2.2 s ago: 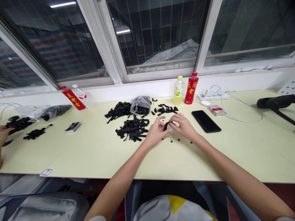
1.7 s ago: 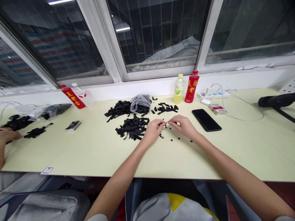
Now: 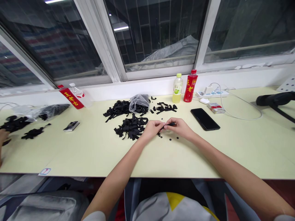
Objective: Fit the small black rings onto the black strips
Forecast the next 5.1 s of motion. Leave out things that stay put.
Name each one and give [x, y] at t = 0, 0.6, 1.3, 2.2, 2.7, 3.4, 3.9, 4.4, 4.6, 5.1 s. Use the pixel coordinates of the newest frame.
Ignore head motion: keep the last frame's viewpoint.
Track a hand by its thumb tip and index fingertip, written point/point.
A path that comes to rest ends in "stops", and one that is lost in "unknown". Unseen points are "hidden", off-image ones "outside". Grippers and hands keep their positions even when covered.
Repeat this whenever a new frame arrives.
black fabric strip: [167, 125] [170, 124] [169, 122] [169, 124] [167, 122] [158, 117] [161, 119] [165, 123] stops
left hand: [170, 121]/[163, 129] [173, 125]/[167, 128] [172, 125]/[167, 128] [171, 126]/[169, 127] [171, 124]/[167, 126] [162, 117]/[159, 118] [163, 121]/[161, 123] [166, 125]/[164, 129] [168, 126]/[166, 130] [171, 123]/[169, 128]
right hand: [161, 128]/[166, 127] [163, 126]/[167, 125] [165, 122]/[169, 123] [166, 121]/[170, 122] [165, 123]/[169, 125] [161, 135]/[157, 137] [164, 132]/[165, 135] [164, 123]/[167, 125] [162, 123]/[167, 125] [162, 123]/[166, 122]

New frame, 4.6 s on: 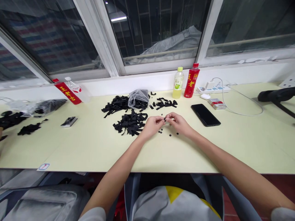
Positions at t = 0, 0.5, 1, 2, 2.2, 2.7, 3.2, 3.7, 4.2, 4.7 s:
black fabric strip: hidden hidden hidden hidden hidden hidden hidden [175, 108] [177, 109] [162, 118]
left hand: [168, 122]/[165, 126] [171, 119]/[169, 124] [170, 118]/[167, 124] [165, 118]/[163, 123] [165, 119]/[163, 123] [167, 119]/[163, 124] [140, 114]/[139, 114] [145, 114]/[145, 110] [148, 115]/[148, 111] [167, 120]/[166, 118]
right hand: [161, 119]/[166, 120] [162, 119]/[165, 117] [164, 120]/[163, 120] [162, 120]/[165, 119] [161, 120]/[165, 120] [161, 119]/[165, 121] [173, 109]/[172, 112] [179, 110]/[175, 108] [180, 110]/[178, 113] [164, 116]/[168, 116]

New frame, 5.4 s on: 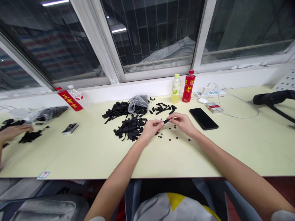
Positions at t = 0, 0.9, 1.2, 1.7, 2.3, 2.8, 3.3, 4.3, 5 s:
black fabric strip: [166, 121] [167, 121] [171, 118] [168, 119] [167, 119] [167, 119] [167, 120] [165, 127] [165, 127]
left hand: [166, 121]/[164, 124] [161, 121]/[160, 123] [159, 123]/[161, 124] [158, 125]/[160, 128] [161, 125]/[161, 126] [162, 126]/[158, 128] [158, 118]/[155, 121] [169, 120]/[165, 130] [169, 121]/[168, 130]
right hand: [168, 121]/[166, 120] [163, 120]/[166, 122] [166, 116]/[169, 118] [166, 118]/[168, 120] [166, 119]/[168, 121] [166, 119]/[168, 121] [164, 120]/[167, 122] [161, 128]/[165, 128] [162, 125]/[166, 125]

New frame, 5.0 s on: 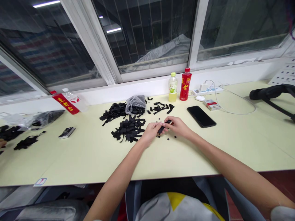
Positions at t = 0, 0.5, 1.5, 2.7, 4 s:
black fabric strip: [163, 126] [168, 122] [164, 122] [159, 123] [164, 126]
left hand: [167, 120]/[166, 130] [170, 126]/[167, 132] [166, 121]/[164, 127] [160, 123]/[160, 127] [167, 124]/[164, 131]
right hand: [160, 125]/[164, 125] [161, 125]/[166, 126] [161, 124]/[166, 127] [163, 135]/[162, 137] [160, 125]/[165, 125]

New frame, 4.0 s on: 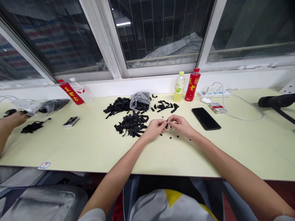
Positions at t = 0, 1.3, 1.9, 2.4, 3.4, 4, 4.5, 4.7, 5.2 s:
left hand: [170, 123]/[166, 129] [171, 121]/[170, 130] [165, 117]/[164, 124] [165, 121]/[165, 125] [166, 123]/[166, 128] [135, 116]/[135, 114] [146, 114]/[147, 114] [152, 117]/[153, 117] [168, 123]/[167, 125]
right hand: [163, 123]/[168, 123] [163, 123]/[166, 126] [168, 116]/[168, 121] [163, 123]/[167, 122] [165, 122]/[165, 124] [174, 118]/[169, 115] [179, 118]/[175, 118] [178, 118]/[177, 120] [166, 124]/[167, 125]

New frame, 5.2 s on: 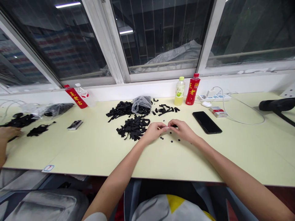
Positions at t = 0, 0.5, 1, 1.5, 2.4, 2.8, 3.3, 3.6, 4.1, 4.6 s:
black fabric strip: [172, 126] [170, 121] [172, 119] [175, 117] [173, 117] [169, 115] [170, 121] [176, 122] [181, 114] [179, 114]
bunch of small black rings: [160, 132] [160, 132] [160, 132] [160, 132] [166, 130] [164, 130] [170, 131] [170, 136] [171, 132] [169, 131]
left hand: [169, 127]/[168, 129] [158, 123]/[158, 126] [150, 123]/[151, 126] [153, 125]/[151, 128] [162, 114]/[165, 115] [156, 110]/[165, 118] [172, 132]/[173, 124] [176, 144]/[173, 126] [175, 125]/[177, 121] [176, 130]/[176, 126]
right hand: [167, 127]/[169, 128] [169, 122]/[171, 124] [171, 120]/[173, 122] [174, 116]/[176, 119] [173, 115]/[174, 119] [166, 112]/[172, 116] [168, 118]/[173, 124] [176, 118]/[179, 126] [180, 111]/[183, 116] [178, 111]/[182, 117]

